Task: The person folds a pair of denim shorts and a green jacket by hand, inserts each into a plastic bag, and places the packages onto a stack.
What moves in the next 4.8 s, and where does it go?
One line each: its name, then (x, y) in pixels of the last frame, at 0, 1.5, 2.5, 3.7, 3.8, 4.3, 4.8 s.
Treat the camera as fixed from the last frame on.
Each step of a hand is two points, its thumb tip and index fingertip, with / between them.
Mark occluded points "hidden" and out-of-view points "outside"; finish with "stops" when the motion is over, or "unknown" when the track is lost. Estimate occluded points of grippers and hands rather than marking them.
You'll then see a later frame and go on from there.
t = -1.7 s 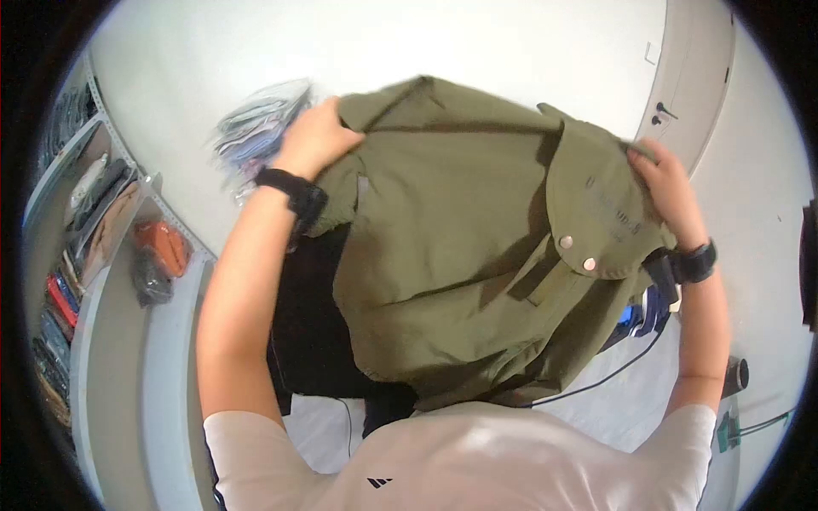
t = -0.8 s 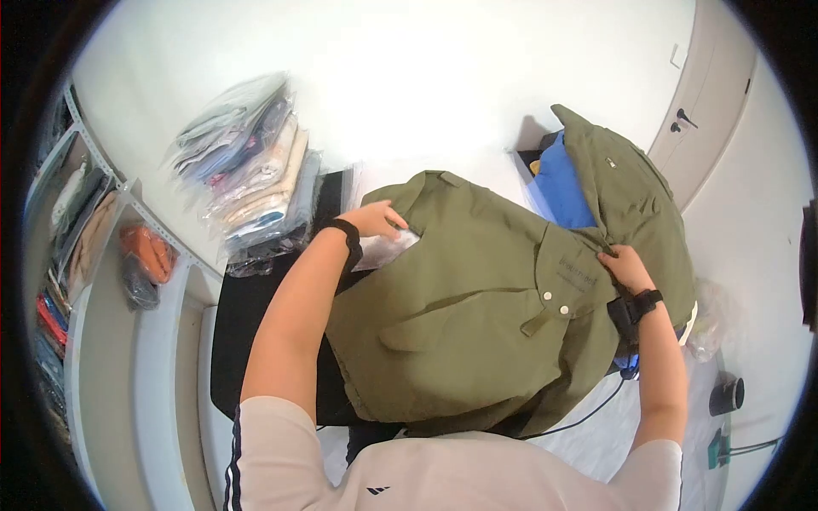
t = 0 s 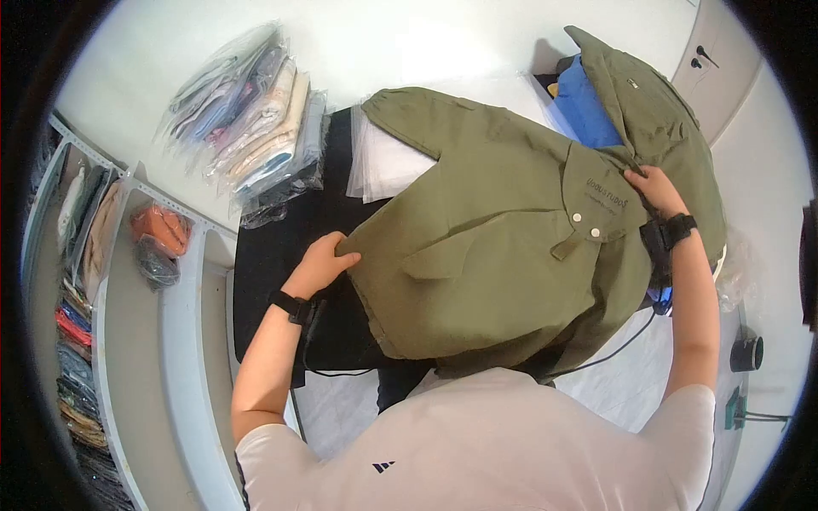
olive green zip jacket: (492, 243) (461, 255) (445, 302) (450, 241) (452, 239) (460, 239) (485, 236)
left hand: (356, 255)/(347, 245) (373, 370)/(374, 361) (305, 384)/(310, 369) (316, 299)/(310, 281) (319, 297)/(311, 279) (305, 291)/(300, 255) (482, 172)/(487, 141)
right hand: (625, 172)/(632, 180) (595, 326)/(589, 310) (603, 368)/(584, 367) (540, 339)/(528, 335) (562, 281)/(544, 257) (598, 256)/(588, 256) (616, 278)/(594, 268)

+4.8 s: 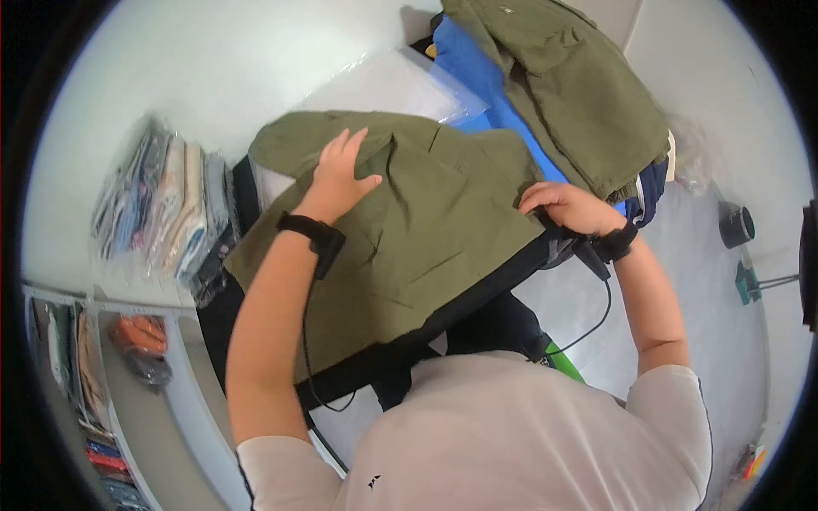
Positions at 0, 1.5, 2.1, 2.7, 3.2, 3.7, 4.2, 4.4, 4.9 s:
olive green zip jacket: (396, 230) (371, 238) (385, 225) (384, 237) (363, 248) (360, 252) (346, 247) (346, 247) (357, 246)
left hand: (372, 168)/(365, 135) (272, 324)/(263, 321) (315, 180)/(312, 154) (247, 331)/(254, 305) (262, 355)/(265, 337) (285, 365)/(282, 329) (208, 329)/(205, 306) (204, 279)/(204, 263) (242, 249)/(241, 232)
right hand: (554, 217)/(525, 215) (519, 215)/(533, 213) (519, 225)/(532, 211) (518, 228)/(532, 213) (521, 227)/(528, 211) (525, 228)/(528, 210) (507, 159)/(508, 144) (392, 84)/(404, 73) (325, 129)/(340, 113)

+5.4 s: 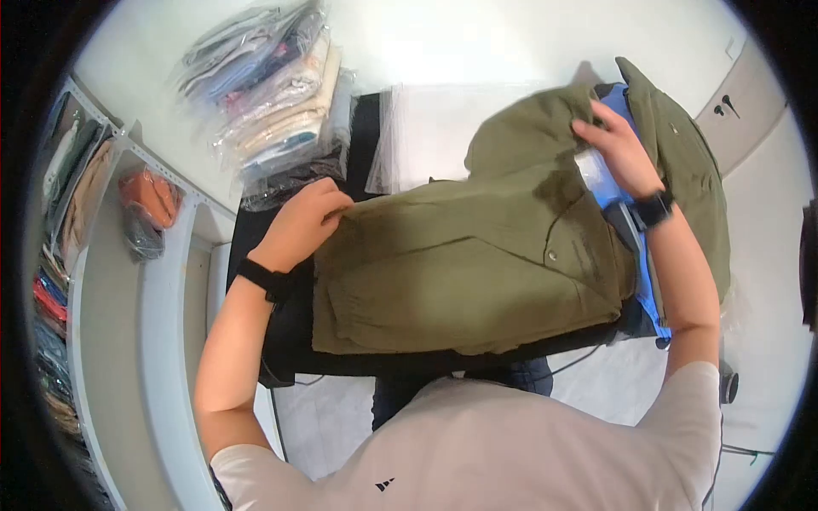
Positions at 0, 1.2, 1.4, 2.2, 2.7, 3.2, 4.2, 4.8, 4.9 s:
olive green zip jacket: (473, 262) (493, 267) (493, 260) (499, 260) (479, 260) (458, 267) (469, 271) (477, 270) (458, 274)
left hand: (336, 216)/(347, 207) (517, 285)/(554, 260) (501, 295)/(549, 258) (476, 411)/(476, 369) (331, 225)/(332, 220) (300, 253)/(306, 263) (356, 256)/(356, 229) (370, 235)/(364, 207) (328, 251)/(328, 227)
right hand: (577, 123)/(563, 104) (602, 206)/(590, 185) (594, 211)/(574, 188) (590, 210)/(579, 199) (583, 194)/(579, 200) (582, 205)/(576, 185) (418, 322)/(413, 276) (441, 210)/(429, 203) (439, 214)/(427, 204)

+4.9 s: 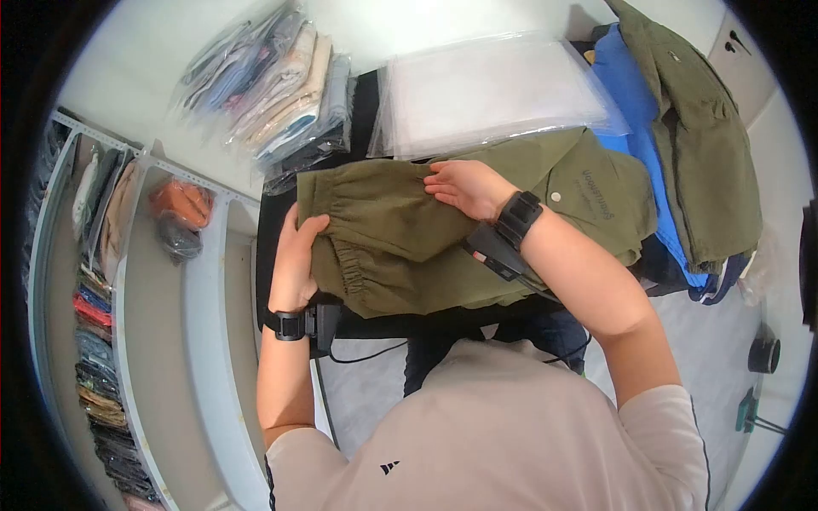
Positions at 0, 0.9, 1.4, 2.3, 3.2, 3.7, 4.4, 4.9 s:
olive green zip jacket: (467, 230) (517, 224) (519, 220) (516, 220) (516, 218) (516, 217) (523, 216) (530, 216)
left hand: (324, 216)/(326, 197) (484, 180)/(463, 163) (458, 215)/(461, 186) (461, 300)/(459, 240) (461, 302)/(452, 245) (461, 299)/(459, 246) (451, 301)/(478, 263) (445, 220)/(450, 215)
right hand: (436, 172)/(427, 166) (519, 173)/(503, 179) (494, 192)/(503, 181) (509, 188)/(499, 191) (515, 238)/(520, 207) (518, 231)/(528, 197) (531, 258)/(543, 204) (535, 262)/(517, 218)

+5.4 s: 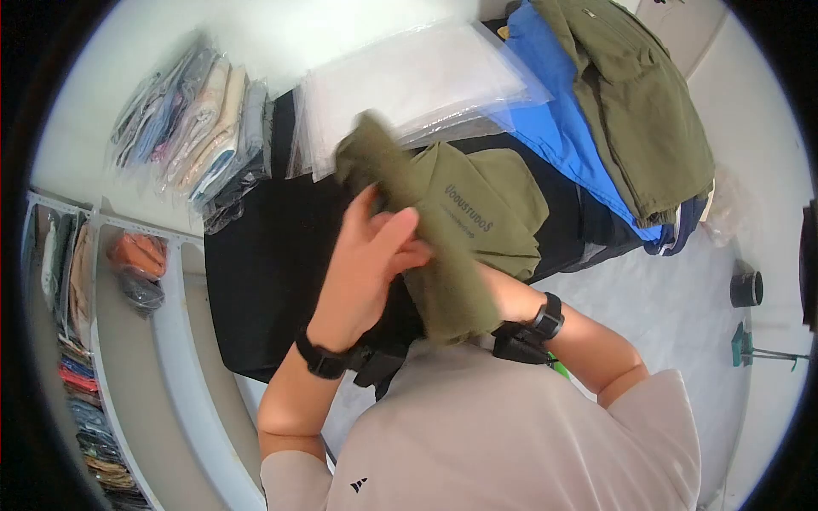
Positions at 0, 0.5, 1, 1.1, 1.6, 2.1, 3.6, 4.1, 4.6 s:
olive green zip jacket: (447, 224) (476, 215) (461, 221) (459, 219) (457, 222) (432, 204) (436, 217) (447, 225) (445, 228)
left hand: (406, 216)/(398, 195) (481, 263)/(482, 209) (491, 279)/(491, 226) (487, 279)/(487, 229) (433, 203)/(450, 195) (440, 259)/(473, 212) (365, 204)/(365, 204) (373, 210)/(377, 200) (358, 229)/(360, 212)
right hand: (447, 286)/(426, 241) (507, 233)/(477, 229) (504, 246)/(492, 195) (503, 254)/(494, 203) unknown

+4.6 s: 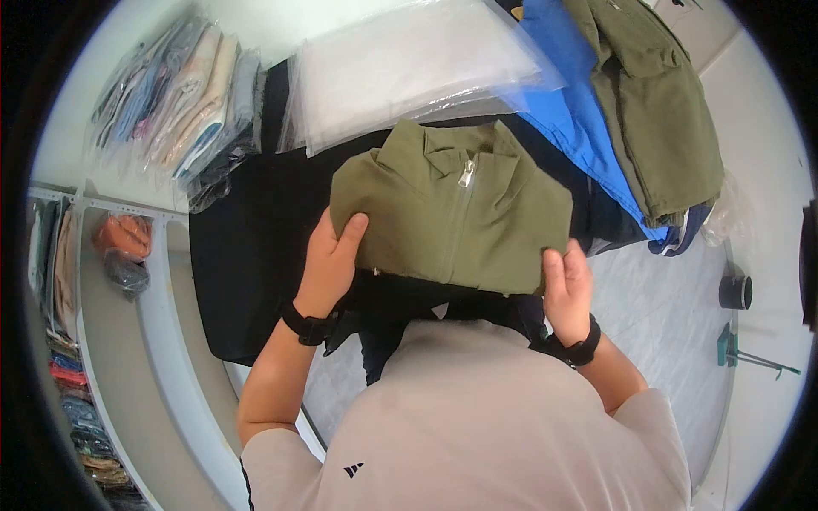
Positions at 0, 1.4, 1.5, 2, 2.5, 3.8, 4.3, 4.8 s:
olive green zip jacket: (454, 215) (456, 218) (453, 215) (457, 217) (452, 214) (424, 232) (381, 264) (369, 251)
left hand: (359, 214)/(360, 194) (366, 219)/(364, 205) (366, 216)/(364, 202) (370, 210)/(370, 199) (361, 203)/(349, 180) (454, 309)/(451, 275) (341, 296)/(370, 285) (300, 300)/(305, 281)
right hand: (536, 256)/(536, 257) (523, 247)/(523, 238) (518, 247)/(518, 236) (552, 217)/(539, 238) (558, 203)/(554, 218) (515, 265)/(487, 247) (384, 290)/(371, 263) (348, 257)/(360, 238)

